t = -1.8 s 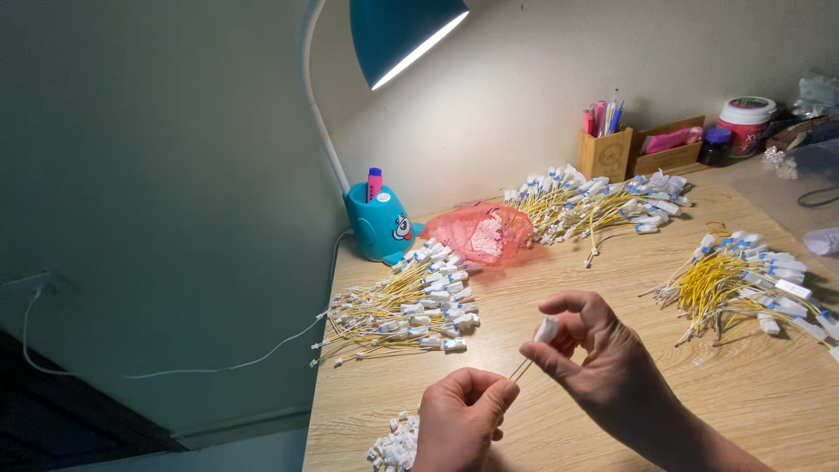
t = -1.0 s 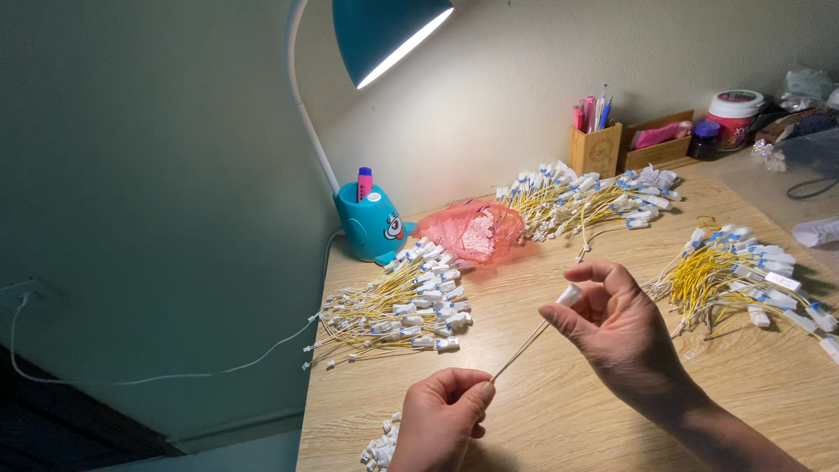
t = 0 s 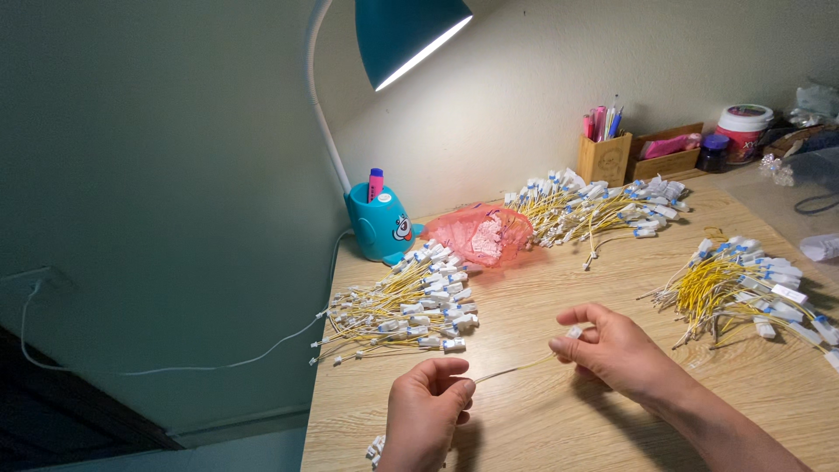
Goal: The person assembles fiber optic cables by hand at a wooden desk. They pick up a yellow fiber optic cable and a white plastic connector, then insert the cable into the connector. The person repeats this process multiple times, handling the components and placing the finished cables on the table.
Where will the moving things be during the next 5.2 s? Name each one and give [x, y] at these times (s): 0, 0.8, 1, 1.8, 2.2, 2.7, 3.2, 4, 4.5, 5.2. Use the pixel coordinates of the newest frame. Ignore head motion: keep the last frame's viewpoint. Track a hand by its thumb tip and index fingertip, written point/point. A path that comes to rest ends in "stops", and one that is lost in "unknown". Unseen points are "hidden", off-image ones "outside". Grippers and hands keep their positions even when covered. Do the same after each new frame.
yellow two-wire cable with white plug: [520, 367] [495, 394] [499, 395] [513, 412] [512, 415] [522, 408] [522, 407] [519, 402] [529, 375] [514, 398]
small white plastic connector: hidden hidden hidden hidden hidden [451, 391] [477, 372] [485, 381] stops
left hand: [471, 383]/[470, 369] [484, 399]/[482, 374] [489, 398]/[485, 374] [442, 453]/[436, 430] [452, 450]/[449, 448] [457, 390]/[455, 393] [479, 375]/[479, 361] [488, 383]/[477, 366] [490, 388]/[480, 370] [491, 386]/[488, 378]
right hand: [554, 343]/[558, 325] [500, 393]/[501, 391] [501, 386]/[503, 391] [512, 388]/[510, 388] [506, 387]/[506, 392] [506, 370]/[507, 379] [504, 368]/[503, 377] [507, 375]/[511, 379] [513, 382]/[514, 384] [505, 380]/[505, 381]

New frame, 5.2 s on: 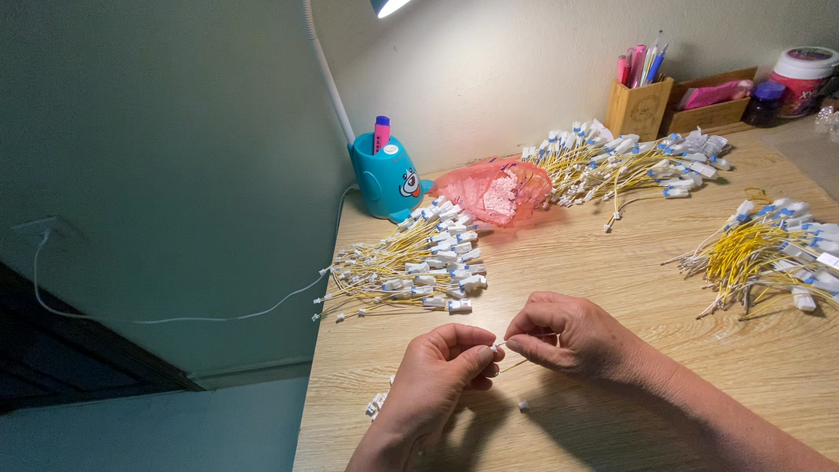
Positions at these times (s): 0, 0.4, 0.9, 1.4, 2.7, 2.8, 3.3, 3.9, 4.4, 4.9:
yellow two-wire cable with white plug: [520, 362] [537, 334] [538, 333] [532, 334] [535, 341] [537, 336] [504, 336] [499, 331] stops
small white plastic connector: [494, 347] [491, 344] [491, 343] [489, 342] [495, 344] [492, 336] [484, 337] stops
left hand: [497, 349]/[494, 341] [492, 347]/[487, 337] [490, 346]/[485, 337] [490, 345]/[483, 336] [495, 347]/[486, 335] [494, 342]/[485, 329] [482, 335]/[472, 325] stops
right hand: [512, 344]/[512, 344] [514, 338]/[519, 342] [514, 336]/[517, 343] [511, 336]/[516, 340] [504, 345]/[508, 347] [504, 339]/[498, 329] [497, 352]/[499, 338] [500, 334]/[510, 341] [503, 325]/[512, 340] [510, 329]/[515, 339]

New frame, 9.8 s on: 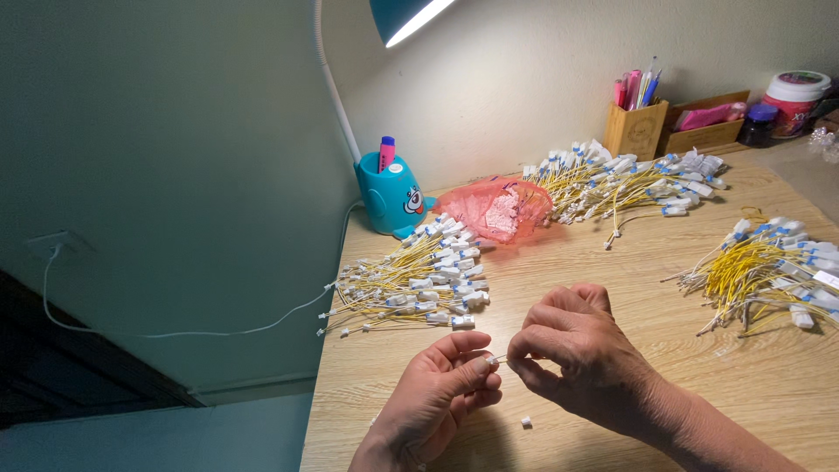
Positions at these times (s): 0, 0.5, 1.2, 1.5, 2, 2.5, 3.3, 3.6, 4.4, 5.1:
yellow two-wire cable with white plug: [505, 358] [506, 358] [506, 360] [512, 365] [512, 324] [519, 322] [516, 326] [517, 325] [517, 328] [521, 332]
small white plastic connector: [493, 361] [492, 362] [494, 364] [501, 364] [501, 325] [509, 324] [506, 330] stops
left hand: [490, 362]/[486, 343] [491, 362]/[487, 344] [494, 363]/[488, 344] [502, 365]/[495, 345] [498, 321]/[499, 314] [504, 322]/[504, 313] [503, 328]/[500, 320] [503, 329]/[498, 320] [508, 332]/[501, 320] [510, 331]/[504, 319]
right hand: [508, 352]/[522, 363] [508, 353]/[524, 363] [506, 358]/[518, 361] [515, 353]/[529, 366] [523, 320]/[527, 327] [527, 321]/[529, 323] [524, 324]/[528, 331] [526, 326]/[530, 332] stops

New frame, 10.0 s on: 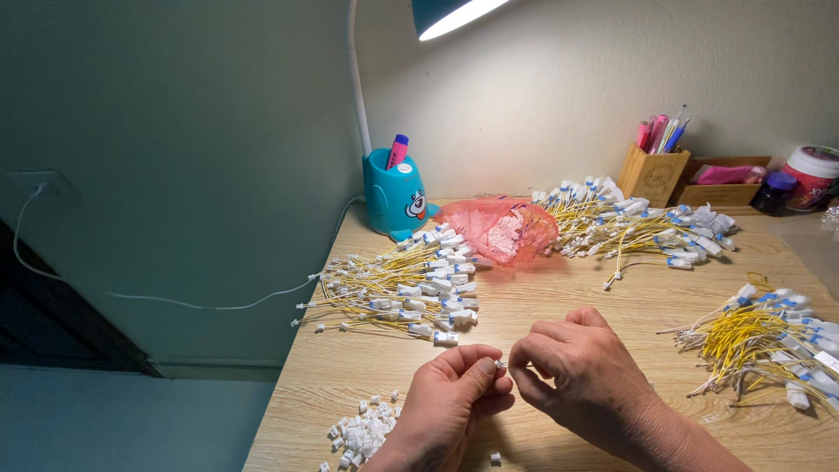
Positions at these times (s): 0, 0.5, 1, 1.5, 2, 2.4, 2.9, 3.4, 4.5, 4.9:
yellow two-wire cable with white plug: [507, 366] [505, 364] [506, 361] [506, 364] [509, 369] [510, 368] [518, 363] [513, 366] [514, 336] [526, 335]
small white plastic connector: [498, 364] [496, 364] [494, 363] [495, 364] [500, 368] [500, 366] [499, 360] [501, 365] [455, 336] [463, 336]
left hand: [497, 360]/[500, 357] [492, 361]/[493, 355] [491, 360]/[494, 355] [493, 362]/[494, 356] [498, 368]/[494, 352] [499, 366]/[494, 351] [496, 362]/[487, 345] [500, 364]/[493, 348] [456, 331]/[464, 327] [458, 334]/[467, 330]
right hand: [517, 365]/[524, 374] [512, 364]/[521, 374] [515, 362]/[521, 368] [515, 365]/[521, 372] [516, 364]/[526, 377] [519, 357]/[527, 377] [513, 368]/[521, 365] [515, 366]/[521, 373] [548, 348]/[546, 360] [567, 343]/[549, 323]

